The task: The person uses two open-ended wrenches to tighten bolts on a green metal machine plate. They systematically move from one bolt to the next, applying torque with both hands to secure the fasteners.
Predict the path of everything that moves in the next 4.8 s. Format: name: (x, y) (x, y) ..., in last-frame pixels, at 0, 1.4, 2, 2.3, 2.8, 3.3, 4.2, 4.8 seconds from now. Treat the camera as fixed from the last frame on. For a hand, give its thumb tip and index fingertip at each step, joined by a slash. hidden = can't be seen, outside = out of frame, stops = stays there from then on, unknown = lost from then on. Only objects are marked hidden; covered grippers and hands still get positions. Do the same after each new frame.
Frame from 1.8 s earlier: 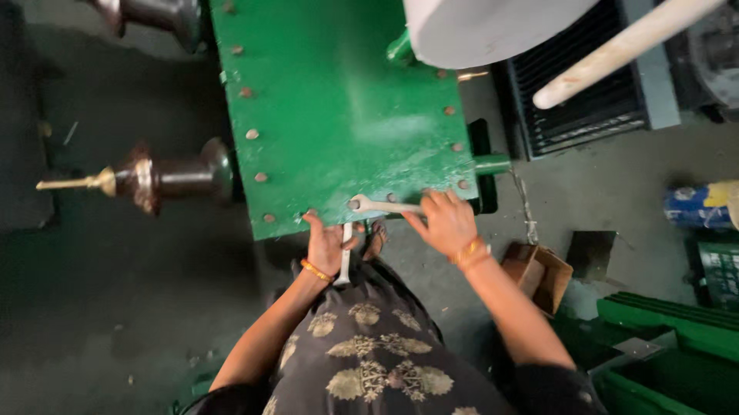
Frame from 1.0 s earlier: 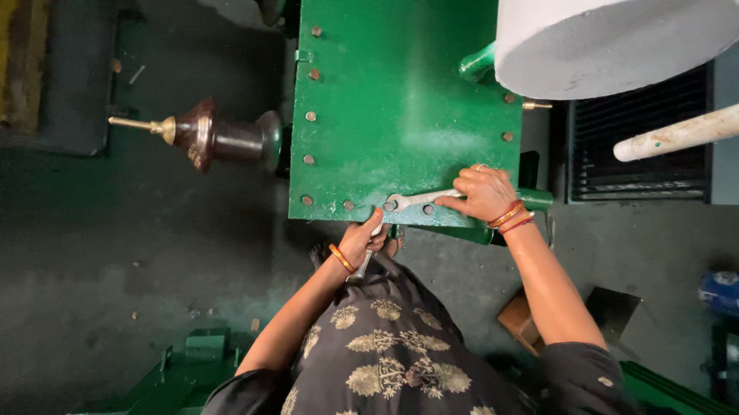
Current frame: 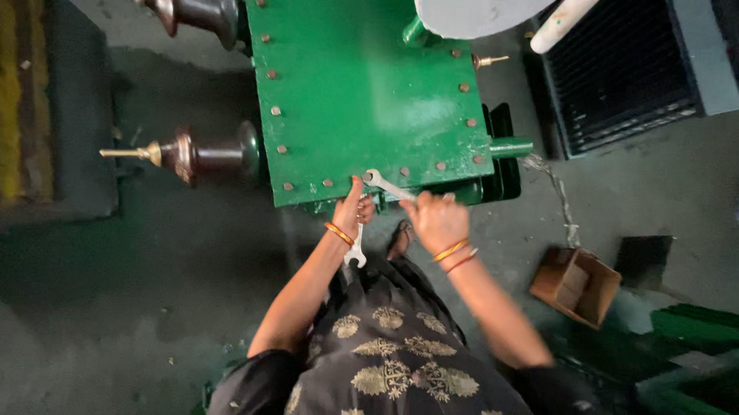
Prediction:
large silver open-ended wrench: (406, 196) (407, 170) (412, 201) (412, 171) (407, 171) (403, 166) (428, 231) (399, 257)
small silver open-ended wrench: (359, 231) (356, 238) (357, 242) (358, 246) (356, 245) (351, 235) (364, 251) (362, 263)
left hand: (357, 175)/(360, 192) (353, 183)/(359, 201) (360, 186)/(360, 208) (360, 195)/(361, 217) (358, 191)/(359, 214) (350, 178)/(351, 199) (356, 197)/(370, 227) (354, 212)/(368, 238)
right hand: (400, 202)/(426, 210) (398, 177)/(424, 168) (408, 209)/(434, 215) (407, 180)/(435, 168) (401, 181)/(429, 170) (394, 169)/(421, 167) (425, 238)/(425, 251) (399, 261)/(400, 278)

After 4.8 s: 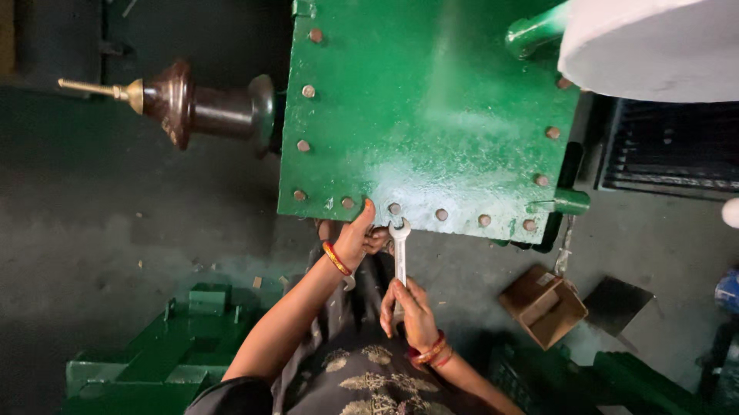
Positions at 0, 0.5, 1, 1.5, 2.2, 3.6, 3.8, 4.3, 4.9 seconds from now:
large silver open-ended wrench: (401, 273) (391, 267) (373, 284) (366, 280) (423, 274) (411, 273) (517, 368) (412, 235) (404, 151)
small silver open-ended wrench: (359, 261) hidden hidden hidden hidden hidden (362, 233) (344, 229) (332, 224)
left hand: (367, 202)/(373, 233) (375, 211)/(386, 234) (386, 254)/(391, 266) (376, 237)/(386, 247) (380, 227)/(381, 251) (396, 222)/(402, 216) (372, 230)/(379, 219) (348, 213)/(359, 207) (332, 209)/(342, 201)
right hand: (399, 278)/(394, 295) (384, 269)/(379, 301) (367, 289)/(339, 315) (349, 278)/(344, 304) (430, 280)/(429, 310) (399, 291)/(387, 304) (455, 337)/(436, 311) (402, 246)/(402, 247) (399, 156)/(413, 148)

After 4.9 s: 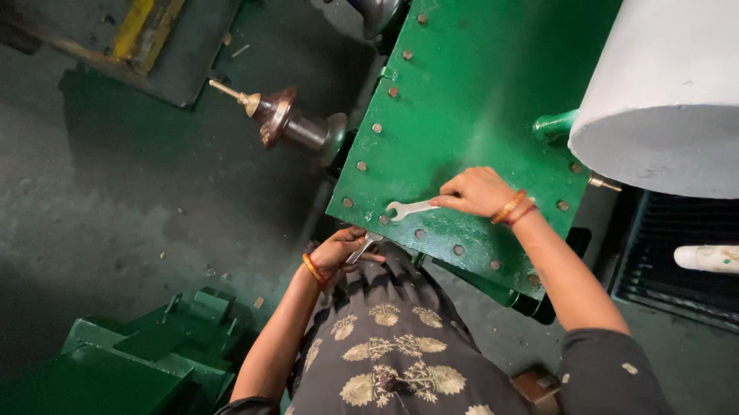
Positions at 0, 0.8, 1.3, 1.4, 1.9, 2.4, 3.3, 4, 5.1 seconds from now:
large silver open-ended wrench: (436, 203) (431, 253) (389, 275) (373, 265) (377, 178) (438, 257) (412, 180) (359, 248) (360, 253)
small silver open-ended wrench: (358, 252) (358, 262) (366, 265) (366, 263) (365, 261) (368, 261) (368, 266) hidden hidden
left hand: (363, 239)/(372, 236) (377, 239)/(372, 232) (393, 235)/(392, 224) (391, 240)/(401, 223) (387, 230)/(394, 220) (384, 239)/(395, 224) (383, 246)/(391, 243) (377, 228)/(389, 242) (372, 209)/(399, 238)
right hand: (432, 205)/(445, 203) (415, 260)/(433, 248) (365, 308)/(373, 288) (346, 308)/(338, 290) (329, 151)/(340, 148) (444, 286)/(463, 262) (397, 136)/(408, 141) (324, 262)/(321, 240) (310, 270)/(322, 265)

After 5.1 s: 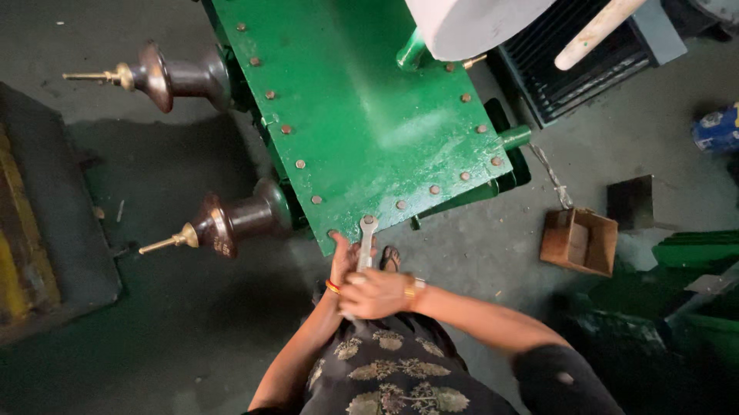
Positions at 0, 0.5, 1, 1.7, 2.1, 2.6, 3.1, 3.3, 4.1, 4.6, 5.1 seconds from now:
large silver open-ended wrench: (364, 263) (366, 171) (403, 249) (374, 173) (390, 255) (323, 188) (418, 214) (412, 244) (422, 224) (392, 197) (386, 192)
left hand: (338, 227)/(376, 228) (339, 227)/(358, 224) (345, 228)/(367, 225) (349, 229)/(359, 226) (349, 228)/(362, 223) (343, 221)/(362, 213) (353, 226)/(364, 224) (350, 227)/(364, 226) (357, 228)/(370, 236) (347, 227)/(367, 240) (335, 222)/(351, 247)
right hand: (342, 312)/(347, 299) (331, 145)/(342, 132) (420, 280)/(408, 268) (346, 139)/(358, 135) (403, 283)/(392, 275) (269, 192)/(287, 178) (428, 229)/(444, 206) (409, 260)/(434, 258) (411, 226)/(425, 240) (381, 209)/(402, 195) (376, 201)/(393, 188)

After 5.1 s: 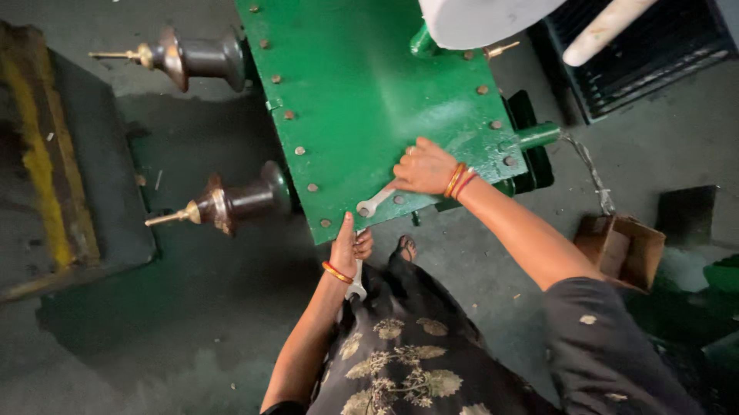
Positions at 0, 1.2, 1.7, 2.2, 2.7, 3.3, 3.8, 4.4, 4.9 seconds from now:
large silver open-ended wrench: (395, 183) (411, 197) (413, 202) (408, 232) (418, 199) (404, 205) (413, 214) (421, 232) (502, 287)
small silver open-ended wrench: (359, 265) (364, 270) (361, 269) (365, 261) (366, 270) (356, 281) (359, 271) (371, 266) (336, 268)
left hand: (345, 209)/(359, 235) (358, 222)/(370, 245) (357, 215)/(369, 236) (361, 202)/(368, 228) (364, 221)/(370, 246) (345, 223)/(362, 246) (348, 213)/(365, 233) (367, 210)/(378, 235) (348, 251)/(353, 244)
right hand: (383, 192)/(403, 180) (407, 200)/(437, 187) (408, 199)/(429, 200) (407, 240)/(429, 253) (414, 204)/(444, 193) (401, 204)/(425, 201) (397, 223)/(430, 224) (415, 234)/(434, 245) (422, 247)/(437, 253)

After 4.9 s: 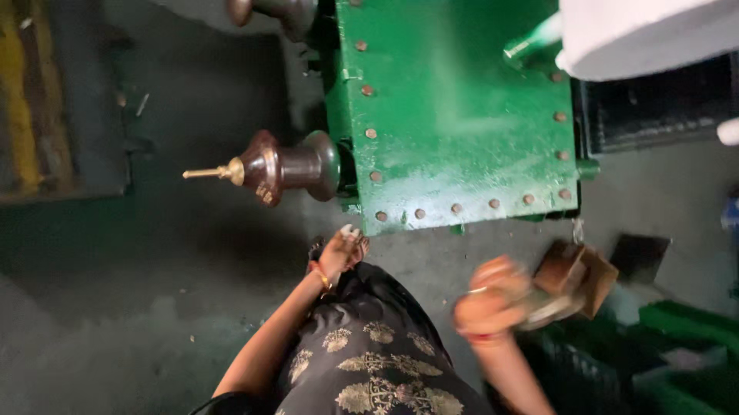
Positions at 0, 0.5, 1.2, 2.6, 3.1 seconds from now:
large silver open-ended wrench: (537, 311) (512, 255) (435, 210) (353, 245) (427, 269)
small silver open-ended wrench: (344, 248) (341, 252) (334, 252) hidden (331, 265)
left hand: (361, 234)/(365, 228) (348, 216)/(354, 218) (360, 218)/(372, 210) (361, 250)/(378, 240) (351, 245)/(369, 229)
right hand: (465, 256)/(473, 264) (475, 255)/(470, 249) (433, 215)/(462, 212) (324, 255)/(315, 235) (439, 286)/(435, 275)

